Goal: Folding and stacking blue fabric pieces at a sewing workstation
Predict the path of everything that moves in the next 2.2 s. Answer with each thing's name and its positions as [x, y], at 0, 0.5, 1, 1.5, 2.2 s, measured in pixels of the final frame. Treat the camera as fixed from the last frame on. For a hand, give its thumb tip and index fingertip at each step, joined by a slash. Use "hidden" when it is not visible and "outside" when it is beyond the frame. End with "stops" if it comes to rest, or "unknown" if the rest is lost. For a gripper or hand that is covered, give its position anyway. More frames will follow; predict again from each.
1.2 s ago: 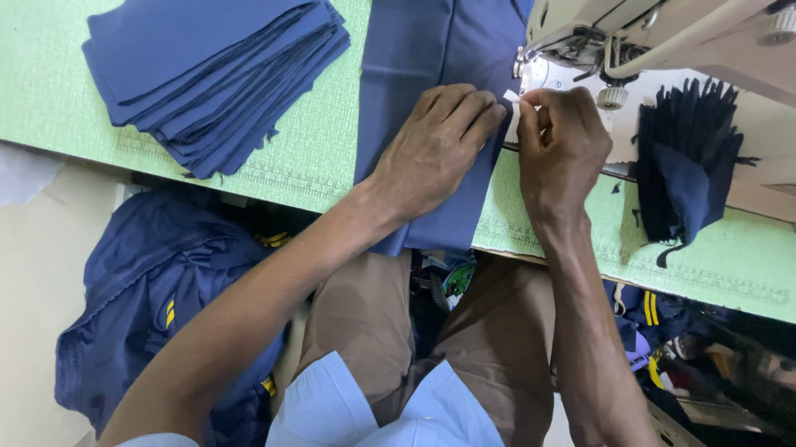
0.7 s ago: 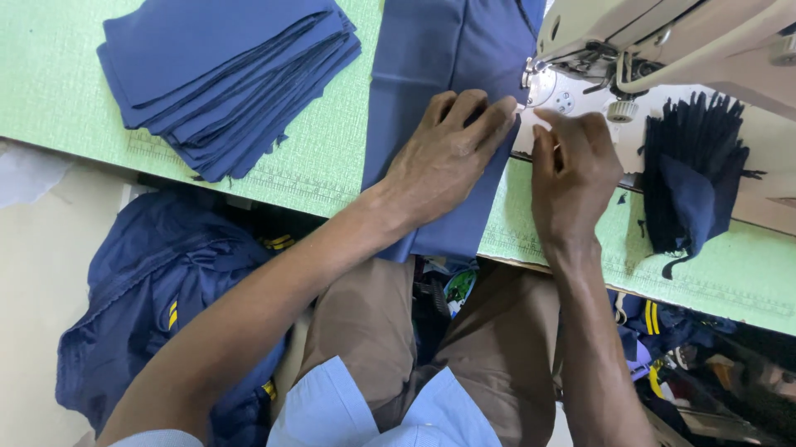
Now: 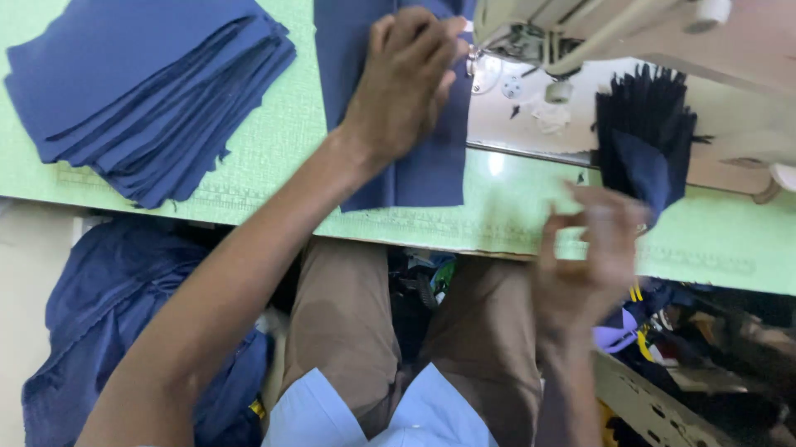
large navy fabric panel: [396, 81] [401, 78] [386, 96] [390, 96] [393, 84]
small navy fabric piece: [644, 171] [583, 189] [444, 158] [453, 159] [457, 140]
left hand: [447, 75]/[461, 48] [595, 194]/[602, 210] [453, 134]/[454, 118] [440, 120]/[452, 119] [458, 165]/[461, 119]
right hand: [549, 196]/[561, 182] [594, 205]/[608, 211] [447, 189]/[447, 197] [454, 181]/[466, 194] [483, 108]/[468, 94]

